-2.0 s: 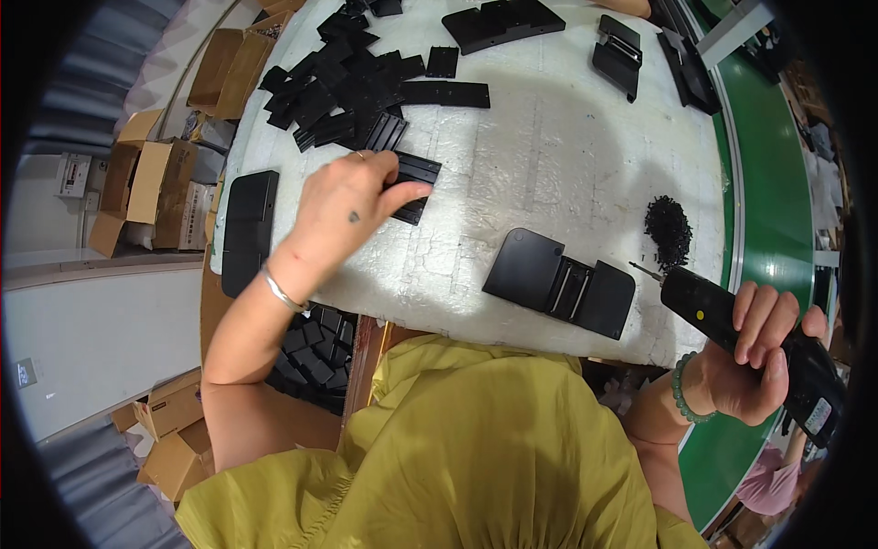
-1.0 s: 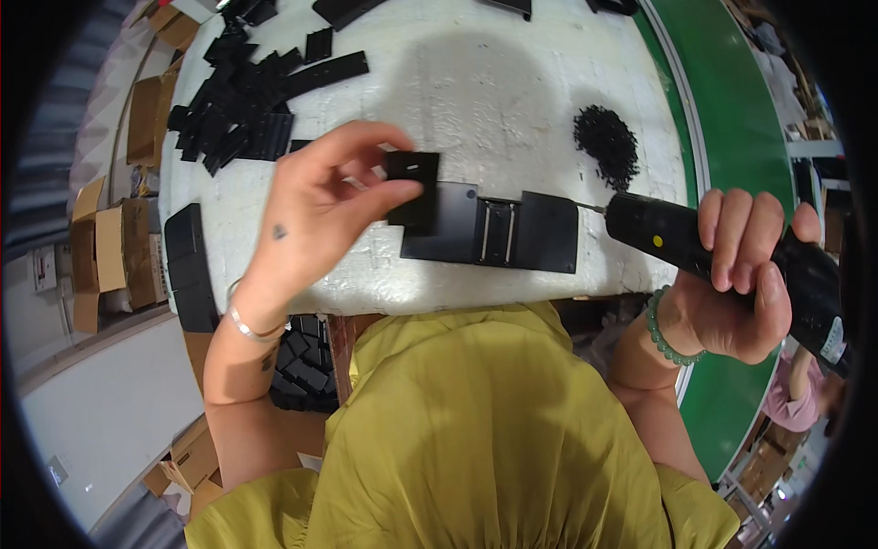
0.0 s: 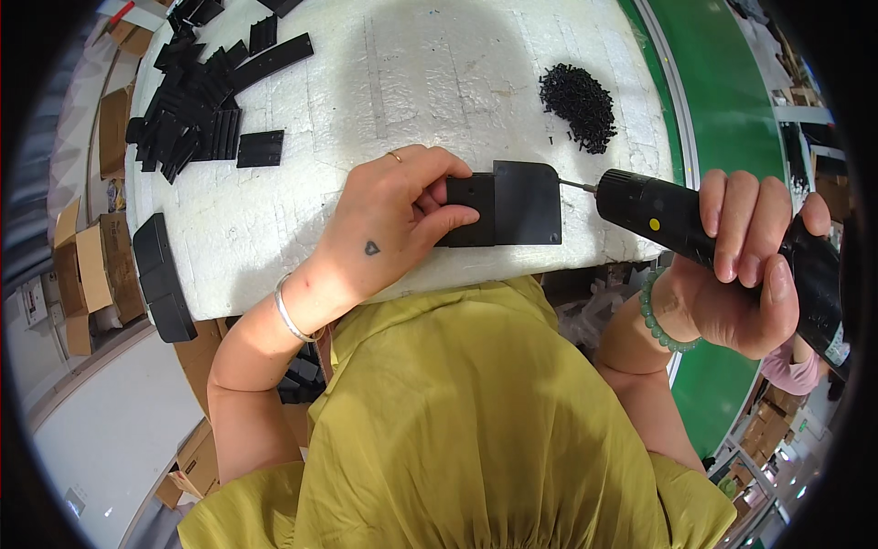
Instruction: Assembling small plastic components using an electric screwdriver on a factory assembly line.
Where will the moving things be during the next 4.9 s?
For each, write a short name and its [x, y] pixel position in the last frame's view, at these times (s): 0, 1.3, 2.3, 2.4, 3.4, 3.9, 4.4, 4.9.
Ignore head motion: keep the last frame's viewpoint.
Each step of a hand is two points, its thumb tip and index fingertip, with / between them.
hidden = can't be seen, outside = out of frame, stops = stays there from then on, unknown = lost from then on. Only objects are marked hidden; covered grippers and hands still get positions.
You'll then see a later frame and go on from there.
black electric screwdriver: [720, 243] [570, 253] [702, 101] [698, 104] [759, 284] [702, 298] [552, 278] [474, 306]
black plastic panel with metal pins: [477, 207] [478, 223] [435, 174] [436, 174] [397, 185] [397, 185] [424, 184] [434, 182]
small black plastic cover plate: [468, 209] hidden [422, 173] [427, 173] hidden hidden [425, 186] [437, 180]
left hand: [464, 214]/[464, 176] [491, 210]/[473, 176] [455, 187]/[432, 128] [470, 186]/[457, 132] [526, 194]/[521, 181] [464, 194]/[465, 176] [429, 176]/[406, 113] [442, 190]/[416, 153]
right hand: [773, 287]/[810, 209] [476, 271]/[546, 180] [663, 72]/[674, 42] [660, 75]/[674, 44] unknown

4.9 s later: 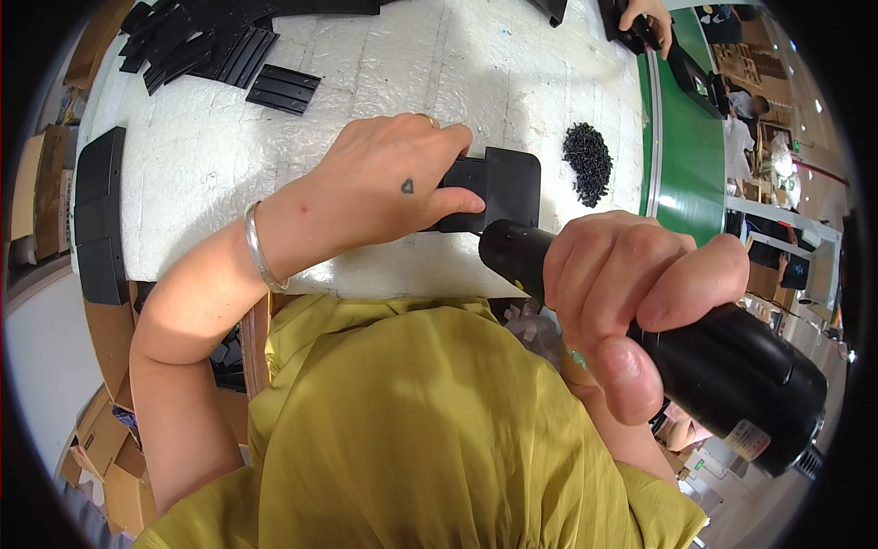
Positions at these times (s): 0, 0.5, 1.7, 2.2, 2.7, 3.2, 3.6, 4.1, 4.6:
black electric screwdriver: [652, 329] [647, 342] [557, 215] [542, 174] [583, 171] [581, 164] [622, 139] [659, 238] [665, 247]
left hand: [469, 201]/[449, 156] [473, 206]/[452, 163] [178, 103]/[245, 113] [136, 180]/[156, 161] unknown
right hand: [595, 350]/[674, 304] [559, 383]/[647, 326] [531, 346]/[523, 214] [502, 187]/[489, 111] [569, 167]/[540, 110] [568, 158]/[540, 106] [604, 134]/[581, 87] [615, 213]/[648, 174] [635, 228]/[661, 195]

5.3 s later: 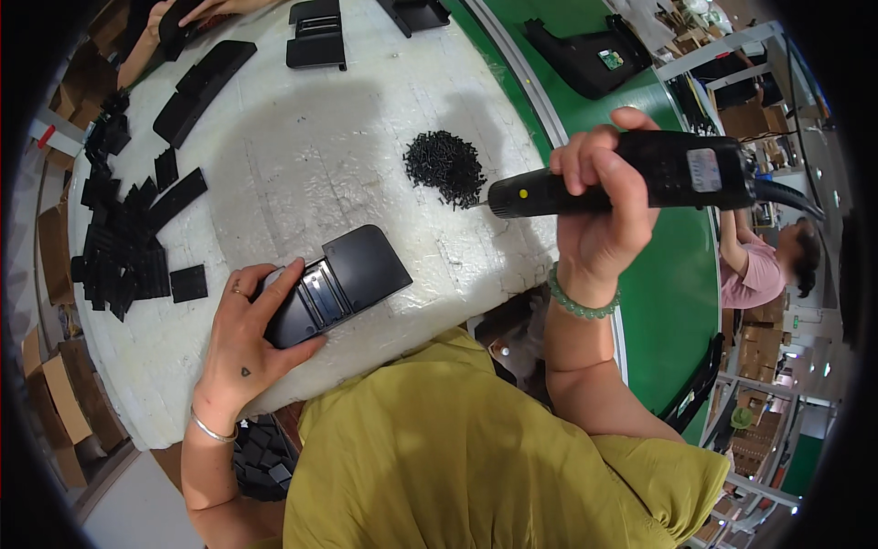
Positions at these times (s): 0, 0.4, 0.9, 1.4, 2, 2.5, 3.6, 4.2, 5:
black electric screwdriver: [617, 176] [576, 150] [634, 210] [573, 351] [521, 284] [529, 290] [395, 350] [316, 387] [416, 314]
black plastic panel with metal pins: [329, 288] [339, 301] [337, 311] [337, 311] [337, 311] [337, 311] [349, 302] [355, 301] [347, 300]
small black plastic cover plate: [188, 283] [188, 283] [188, 283] [188, 283] [190, 292] [283, 317] [335, 308] [339, 304] [331, 308]
left hand: [311, 345]/[302, 265] [337, 353]/[301, 261] [444, 226]/[441, 201] [411, 256]/[400, 245] [216, 308]/[193, 267] [292, 304]/[297, 274] [358, 313]/[328, 277] [359, 304]/[336, 276] [353, 311]/[331, 276]
right hand: [607, 156]/[614, 108] [545, 128]/[554, 91] [682, 208]/[694, 128] [538, 429]/[618, 360] [550, 315]/[588, 197] [588, 311]/[617, 180] [444, 397]/[411, 281] [311, 402]/[301, 340] [430, 314]/[396, 188]

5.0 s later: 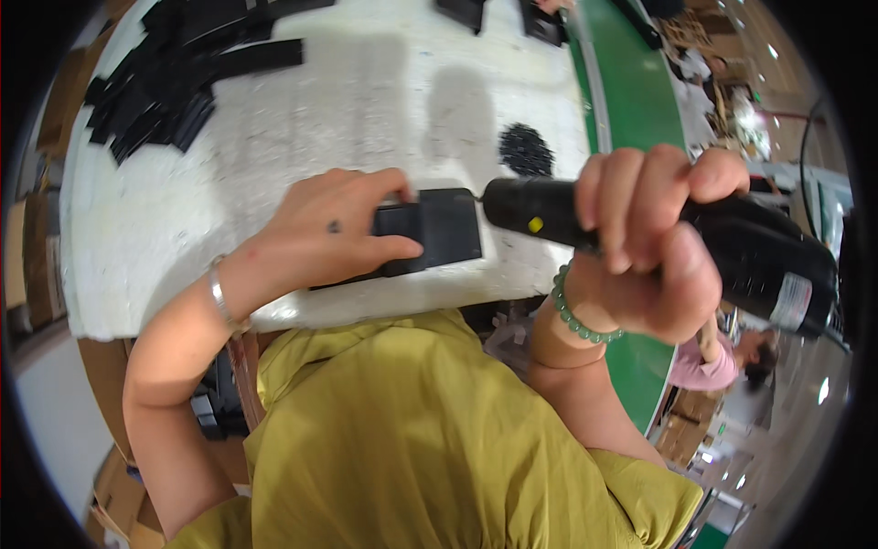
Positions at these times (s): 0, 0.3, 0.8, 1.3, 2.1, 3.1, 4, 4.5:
black electric screwdriver: [658, 240] [670, 222] [676, 232] [678, 239] [704, 292] [559, 323] [616, 319] [611, 223]
black plastic panel with metal pins: [398, 236] [398, 208] [388, 205] [388, 205] [388, 205] [398, 218] [389, 187] [477, 226]
small black plastic cover plate: [398, 233] [467, 198] hidden hidden hidden [364, 227] [332, 184] hidden
left hand: [410, 246]/[395, 205] [405, 228]/[417, 164] [496, 220]/[504, 190] [511, 211]/[512, 189] [519, 198]/[523, 193] [400, 227]/[390, 183] [405, 199]/[397, 145] [387, 213]/[420, 194]
right hand: [671, 243]/[701, 166] [663, 195]/[675, 172] [672, 209]/[690, 185] [678, 219]/[694, 193] [719, 326]/[752, 291] [520, 367]/[590, 310] [591, 362]/[663, 255] [515, 274]/[526, 176]

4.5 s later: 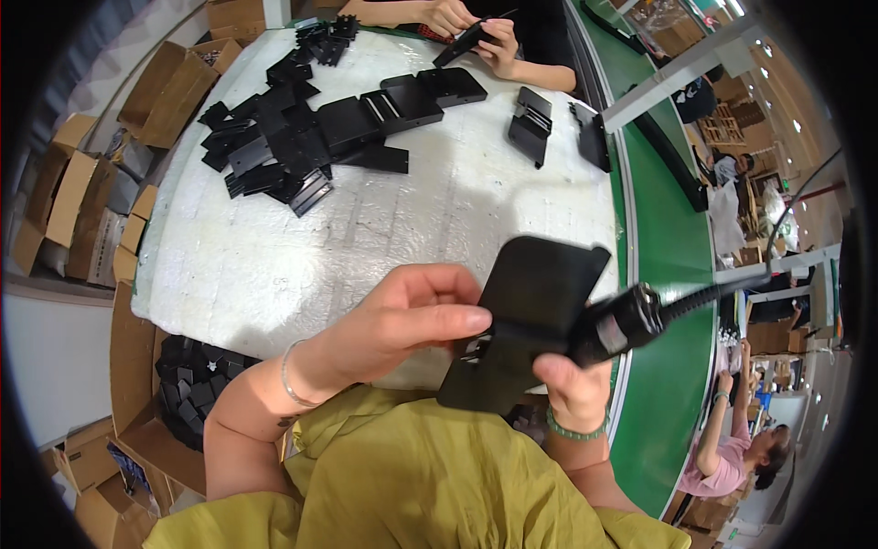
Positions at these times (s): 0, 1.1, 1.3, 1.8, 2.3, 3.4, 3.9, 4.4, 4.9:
black electric screwdriver: [610, 329] [587, 338] [595, 356] [667, 341] [660, 340] [654, 374] [658, 366] [642, 361] [642, 370]
black plastic panel with metal pins: [521, 327] [202, 278] [177, 272] stops
black plastic panel with metal pins: [380, 111] [380, 111] [380, 111] [445, 228] [480, 327] [464, 331] stops
small black plastic cover plate: hidden hidden hidden hidden hidden hidden hidden [469, 309] [470, 335]
left hand: [471, 311]/[487, 302] [255, 191]/[233, 137] [370, 149]/[354, 91] [407, 256]/[437, 188] [484, 352]/[513, 294] [508, 322]/[514, 316] [381, 157]/[376, 135] [462, 308]/[475, 290] [471, 333]/[497, 315]
right hand: [542, 361]/[557, 296] [535, 324]/[572, 282] [544, 350]/[589, 301] [670, 328]/[690, 298] [657, 326]/[678, 297] [667, 403]/[707, 364] [664, 372]/[701, 329] [668, 381]/[700, 330] [669, 385]/[698, 338]

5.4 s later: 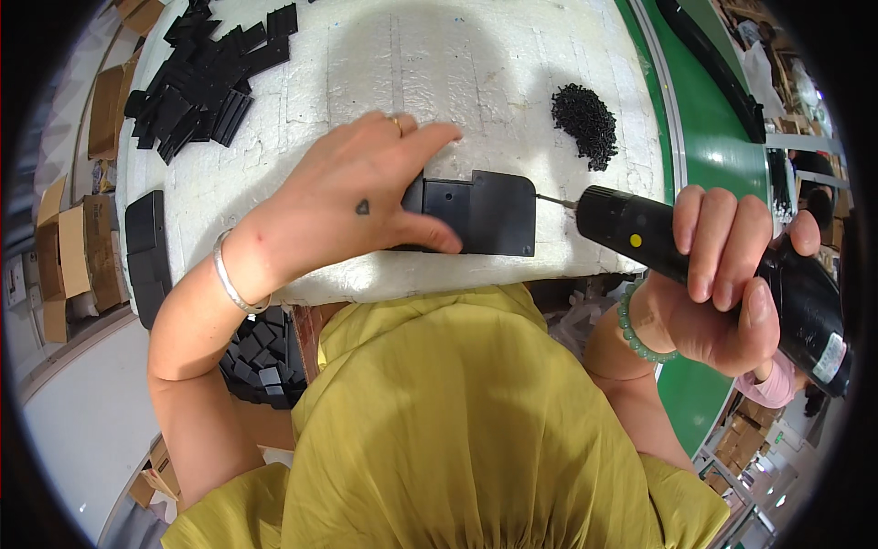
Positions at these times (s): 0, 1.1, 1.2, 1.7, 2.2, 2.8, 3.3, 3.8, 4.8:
black electric screwdriver: [713, 268] [560, 250] [556, 262] [592, 247] [746, 183] [758, 217] [776, 247] [751, 274] [496, 315]
black plastic panel with metal pins: [450, 215] [453, 223] [454, 224] [452, 221] [438, 182] stops
small black plastic cover plate: [444, 213] [464, 217] [467, 218] [459, 216] [428, 182] hidden hidden hidden [444, 182]
left hand: [434, 221]/[451, 149] [463, 251]/[459, 185] [462, 250]/[458, 182] [460, 246]/[457, 186] [429, 213]/[435, 130] [558, 166]/[577, 138] [606, 168]/[601, 152] [541, 170]/[574, 104] [448, 198]/[431, 154]
right hand: [753, 313]/[801, 231] [514, 273]/[590, 183] [505, 271]/[579, 186] [460, 242]/[524, 151] [737, 154]/[752, 120] [773, 212]/[792, 164] [804, 275]/[834, 230] [766, 336]/[821, 269] [435, 356]/[518, 292]

